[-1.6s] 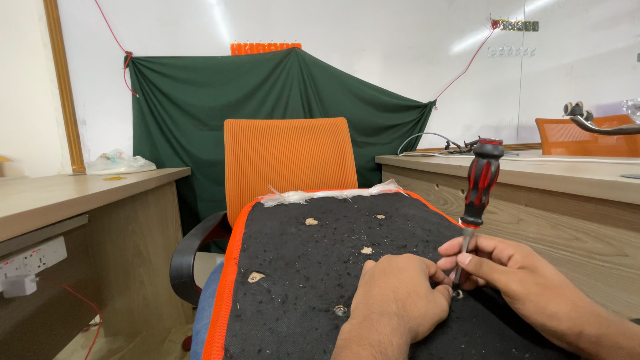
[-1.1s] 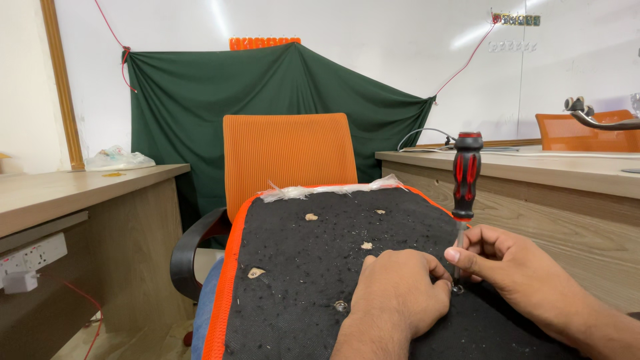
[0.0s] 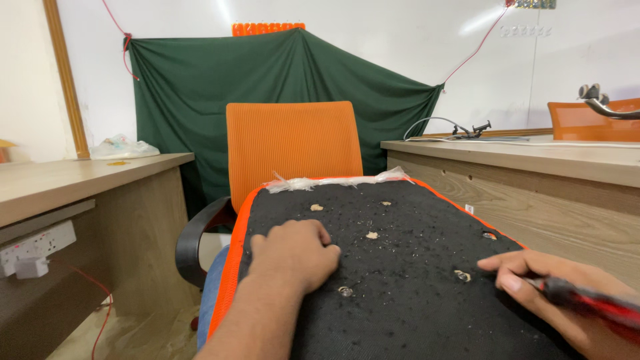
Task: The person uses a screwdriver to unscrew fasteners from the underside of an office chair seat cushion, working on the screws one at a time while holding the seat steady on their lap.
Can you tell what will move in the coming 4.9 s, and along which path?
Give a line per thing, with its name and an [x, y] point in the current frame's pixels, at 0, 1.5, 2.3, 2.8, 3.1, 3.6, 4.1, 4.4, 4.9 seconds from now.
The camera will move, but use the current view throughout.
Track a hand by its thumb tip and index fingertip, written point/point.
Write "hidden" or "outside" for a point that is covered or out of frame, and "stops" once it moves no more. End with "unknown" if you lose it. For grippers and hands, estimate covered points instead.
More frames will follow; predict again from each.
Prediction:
red and black screwdriver: [572, 297] [593, 245] [537, 262] [518, 271] [536, 270] [549, 268] [545, 272] [537, 257] [525, 248]
orange seat cushion with black underside: [375, 270] [391, 252] [399, 255] [397, 259] [398, 259] [402, 255] [400, 257] [390, 260] [377, 263]
left hand: [328, 253]/[324, 249] [299, 235]/[287, 225] [345, 259]/[331, 249] [336, 265]/[311, 254] [295, 258]/[260, 285] [282, 247]/[252, 277] [290, 247]/[261, 266] [274, 264]/[246, 304] [263, 262]/[269, 257]
right hand: [507, 280]/[504, 278] [550, 221]/[534, 227] [492, 251]/[479, 248] [465, 257]/[455, 260] [479, 251]/[466, 258] [491, 250]/[474, 250] [486, 252]/[471, 251] [479, 234]/[466, 236] [463, 240]/[452, 247]

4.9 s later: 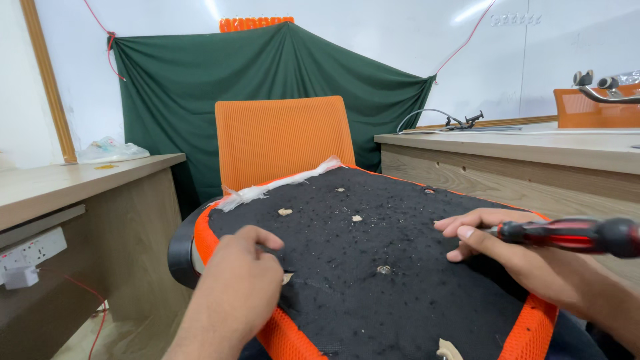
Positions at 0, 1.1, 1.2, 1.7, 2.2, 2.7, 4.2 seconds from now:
red and black screwdriver: [526, 233] [489, 222] [488, 221] [505, 196] [503, 204] [480, 201] [401, 188]
left hand: [264, 255]/[271, 249] [401, 279]/[397, 274] [396, 278]/[391, 273] [384, 245]/[374, 246] [397, 257]/[382, 260] [376, 261]/[379, 258] [399, 275]/[384, 284]
right hand: [464, 227]/[453, 235] [430, 227]/[415, 235] [431, 226]/[416, 234] [448, 209]/[439, 214] [451, 217]/[443, 223] [429, 211]/[424, 231] [392, 210]/[400, 182]

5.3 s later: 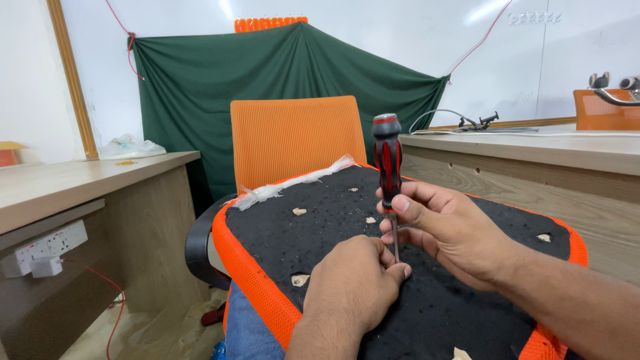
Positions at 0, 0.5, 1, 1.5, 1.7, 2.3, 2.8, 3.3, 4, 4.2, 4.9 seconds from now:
red and black screwdriver: [391, 190] [395, 189] [402, 189] [394, 188] [396, 189] [411, 185] [420, 182] [401, 190] stops
left hand: [408, 274]/[388, 283] [406, 275]/[384, 283] [410, 255]/[396, 265] [402, 255]/[388, 263] [382, 261]/[382, 265] [396, 277]/[386, 274] [393, 275]/[385, 281] [399, 274]/[387, 285] [405, 271]/[391, 278] stops
right hand: [398, 199]/[379, 201] [408, 200]/[392, 197] [422, 196]/[390, 207] [398, 231]/[388, 225] [399, 233]/[391, 230] [409, 225]/[392, 225] [412, 220]/[396, 219] [404, 230]/[386, 233] [401, 228]/[383, 232] [395, 235]/[385, 229] [402, 232]/[389, 244]

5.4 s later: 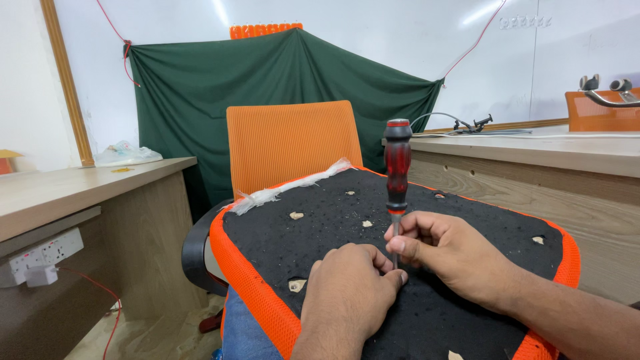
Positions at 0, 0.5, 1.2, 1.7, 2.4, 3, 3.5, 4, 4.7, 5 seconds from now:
left hand: [404, 278]/[388, 283] [399, 278]/[382, 281] [380, 274]/[384, 273] [399, 278]/[386, 280] [401, 277]/[380, 282] [404, 275]/[376, 283] [395, 278]/[377, 279] [396, 277]/[383, 281] [381, 266]/[378, 274] [381, 267]/[378, 273]

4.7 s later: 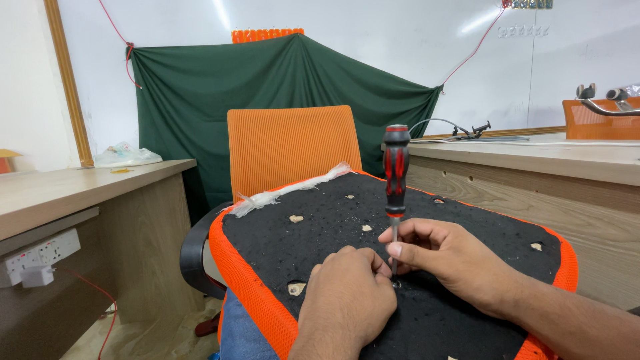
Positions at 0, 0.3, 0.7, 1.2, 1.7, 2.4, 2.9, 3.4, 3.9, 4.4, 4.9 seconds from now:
left hand: [382, 274]/[379, 282] [382, 275]/[379, 280] [381, 278]/[379, 281] [383, 276]/[377, 279] [381, 279]/[377, 281] [397, 285]/[385, 283] [399, 283]/[386, 286] stops

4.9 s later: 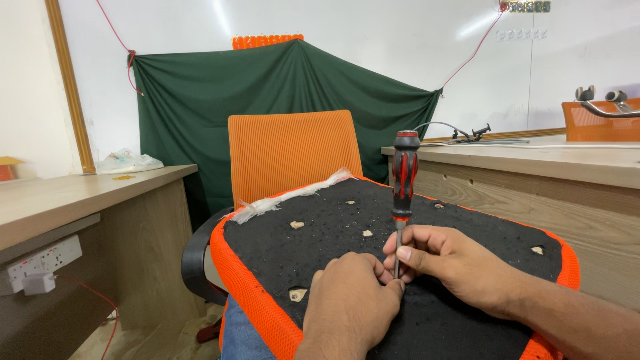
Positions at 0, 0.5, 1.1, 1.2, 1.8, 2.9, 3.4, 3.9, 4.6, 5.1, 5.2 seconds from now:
red and black screwdriver: [402, 204] [409, 202] [395, 202] [395, 202] [399, 205] [421, 219] [383, 246] [363, 261] [365, 263] stops
small black screw: hidden hidden hidden hidden hidden hidden hidden hidden [401, 221] [428, 231] [427, 231]
left hand: [399, 284]/[385, 293] [401, 287]/[389, 293] [401, 261]/[402, 263] [402, 257]/[408, 258] [407, 265]/[398, 268] [391, 286]/[376, 289] [377, 260]/[363, 278] [366, 214]/[370, 258] [395, 260]/[380, 254] [394, 276]/[373, 268] [392, 277]/[374, 273]
right hand: [399, 250]/[385, 256] [400, 212]/[384, 208] [408, 209]/[384, 212] [408, 203]/[381, 213] [407, 215]/[385, 216] [421, 211]/[416, 229] [384, 261]/[387, 255] [380, 278]/[371, 249] [411, 227]/[398, 236] [433, 235]/[435, 236] [433, 236]/[435, 236]

